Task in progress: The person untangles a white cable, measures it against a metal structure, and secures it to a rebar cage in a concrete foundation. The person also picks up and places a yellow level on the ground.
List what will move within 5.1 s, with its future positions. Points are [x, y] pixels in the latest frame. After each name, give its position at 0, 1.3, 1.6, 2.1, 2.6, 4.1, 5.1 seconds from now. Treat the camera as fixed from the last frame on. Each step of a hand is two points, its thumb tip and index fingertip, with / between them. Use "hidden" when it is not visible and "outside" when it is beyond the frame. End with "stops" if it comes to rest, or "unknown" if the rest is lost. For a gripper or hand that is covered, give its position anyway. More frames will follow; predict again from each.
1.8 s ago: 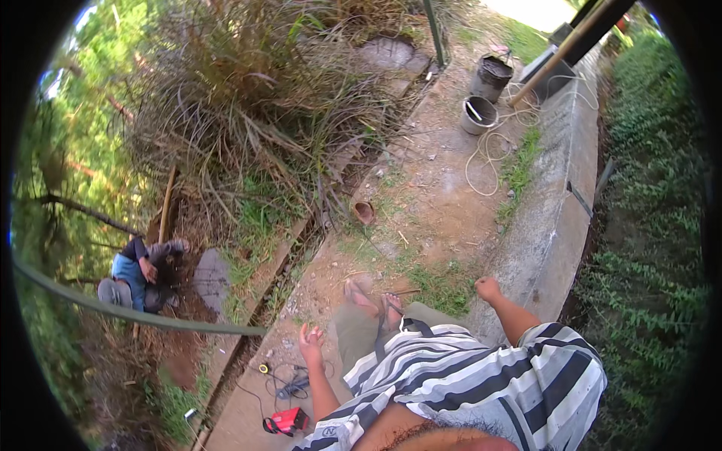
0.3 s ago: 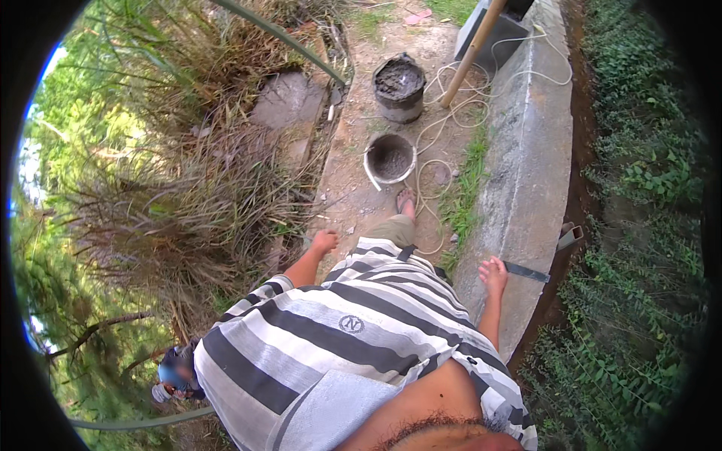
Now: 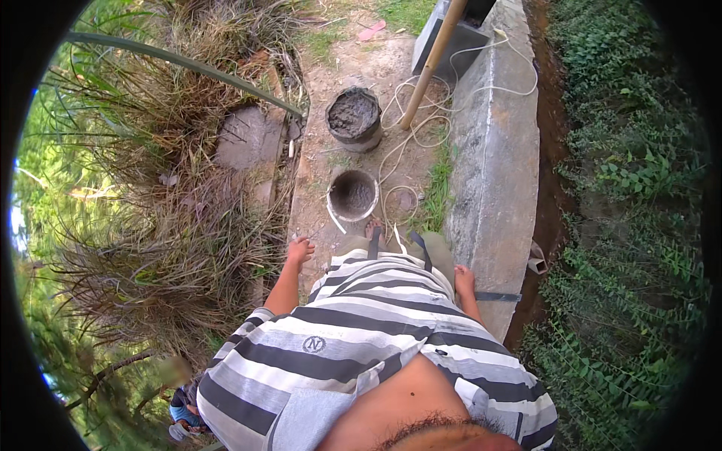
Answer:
long white cable (translucent tube): [408, 138] [407, 158] [403, 161] [371, 297] [318, 321] [277, 442] outside
left hand: [307, 240]/[307, 237] [417, 182]/[403, 186] [416, 173]/[405, 166] [359, 388]/[354, 383] [356, 376]/[340, 380] outside outside
right hand: [455, 266]/[455, 264] [448, 84]/[445, 89] [390, 144]/[393, 153] [379, 141]/[380, 141] [327, 343]/[337, 342] [311, 432]/[307, 426] [361, 336]/[370, 328]

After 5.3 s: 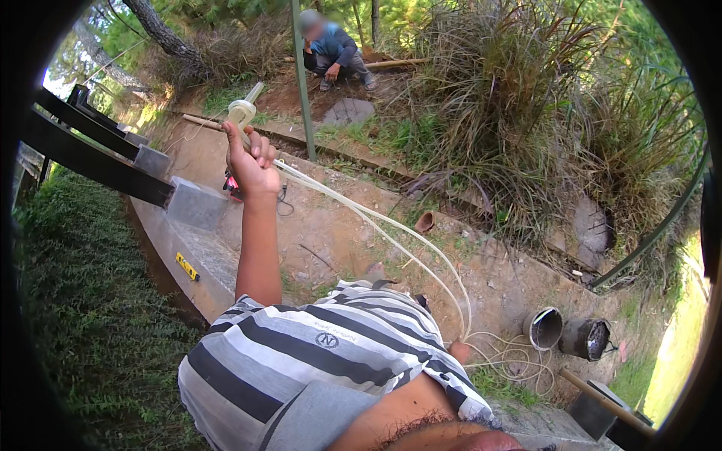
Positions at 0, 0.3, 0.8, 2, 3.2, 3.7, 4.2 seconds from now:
long white cable (translucent tube): [363, 210] [355, 216] [354, 207] [373, 232] [481, 264] [406, 198] [499, 167]
left hand: [217, 125]/[246, 127] [224, 118]/[252, 123] [259, 141]/[282, 148] [308, 169]/[317, 171] [425, 182]/[416, 187] [317, 59]/[325, 73] [326, 69]/[337, 82]
right hand: [457, 336]/[456, 347] [443, 338]/[446, 348] [429, 325]/[432, 336] [416, 320]/[419, 330] [448, 234]/[452, 235] [493, 342]/[491, 347] [482, 204]/[464, 203]

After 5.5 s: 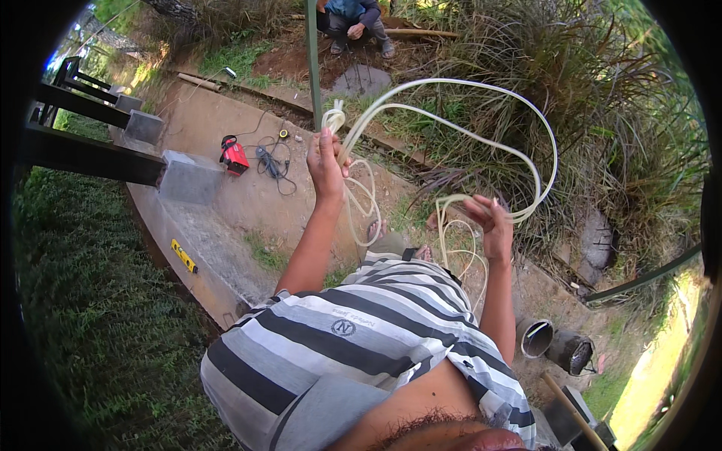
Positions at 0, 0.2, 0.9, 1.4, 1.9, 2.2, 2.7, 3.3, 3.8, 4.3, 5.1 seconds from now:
long white cable (translucent tube): [457, 126] [439, 81] [422, 204] [481, 217] [498, 220] [492, 214] [494, 220] [517, 246] [501, 235] [499, 230] [465, 206]
left hand: [321, 132]/[335, 140] [296, 145]/[311, 150] [391, 152]/[394, 159] [455, 177]/[458, 179] [482, 217]/[482, 204] [489, 229]/[490, 213] [492, 229]/[491, 212] [497, 231]/[500, 217] [488, 246]/[492, 236] [494, 239]/[490, 242] [449, 110]/[452, 121]
right hand: [495, 204]/[478, 201] [506, 188]/[490, 179] [473, 312]/[471, 313] [483, 288]/[482, 286] [505, 243]/[502, 234] [513, 235]/[509, 221] [505, 225]/[507, 226] [554, 242]/[552, 244] [512, 244]/[523, 236] [519, 241]/[519, 232] [479, 235]/[461, 247]

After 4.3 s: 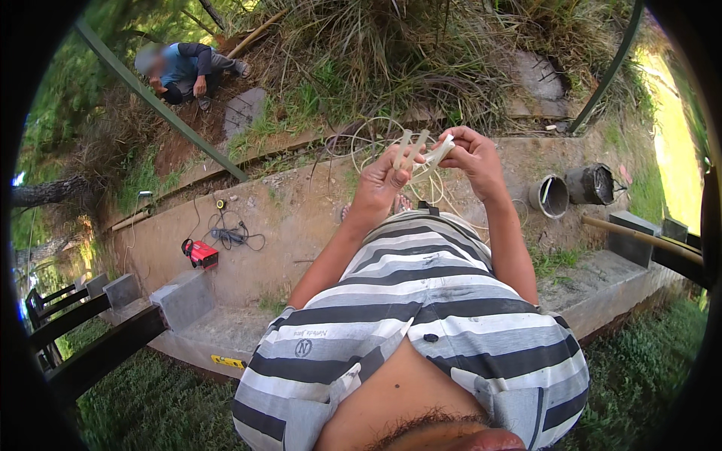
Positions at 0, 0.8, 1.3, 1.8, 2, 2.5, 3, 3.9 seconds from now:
long white cable (translucent tube): [415, 156] [355, 169] [331, 170] [241, 226] [223, 233] [181, 273] [160, 241] [174, 242]
left hand: [408, 173]/[411, 177] [269, 106]/[275, 114] [210, 115]/[254, 113] [59, 304]/[93, 292] unknown
right hand: [447, 147]/[441, 138] [393, 182]/[390, 201] [365, 187]/[377, 193] [354, 207]/[369, 212] [364, 203]/[381, 206] [362, 211]/[378, 215] [368, 211]/[384, 216] [369, 205]/[384, 216]

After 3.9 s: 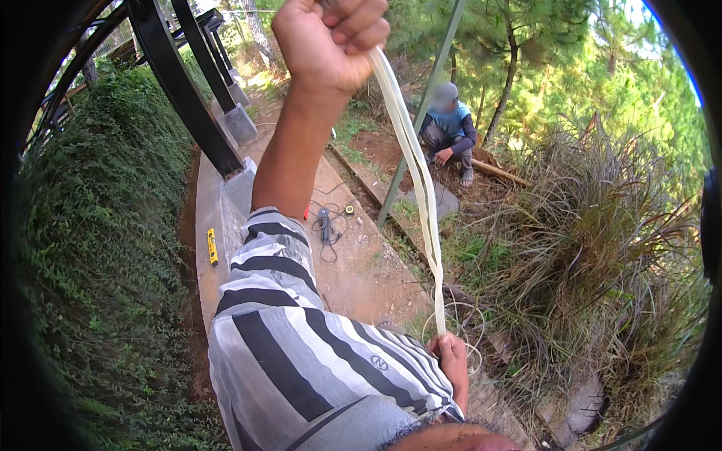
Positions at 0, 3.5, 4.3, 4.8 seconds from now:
long white cable (translucent tube): [429, 220] [424, 252] [455, 241] [458, 229]
right hand: [439, 335]/[431, 350] [418, 300]/[417, 308] [434, 295]/[424, 307] [428, 292]/[430, 301]

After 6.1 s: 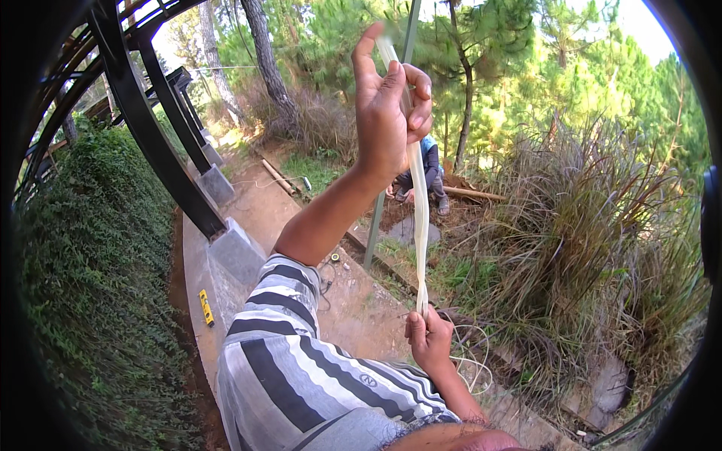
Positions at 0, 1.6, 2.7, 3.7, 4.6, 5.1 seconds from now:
long white cable (translucent tube): [421, 237] [515, 245] [522, 281] [367, 226] [403, 196] [414, 171]
right hand: [412, 314]/[411, 322] [518, 187]/[500, 200] [522, 253]/[518, 251] [389, 222]/[393, 230] [417, 178]/[417, 185] [419, 174]/[420, 180]

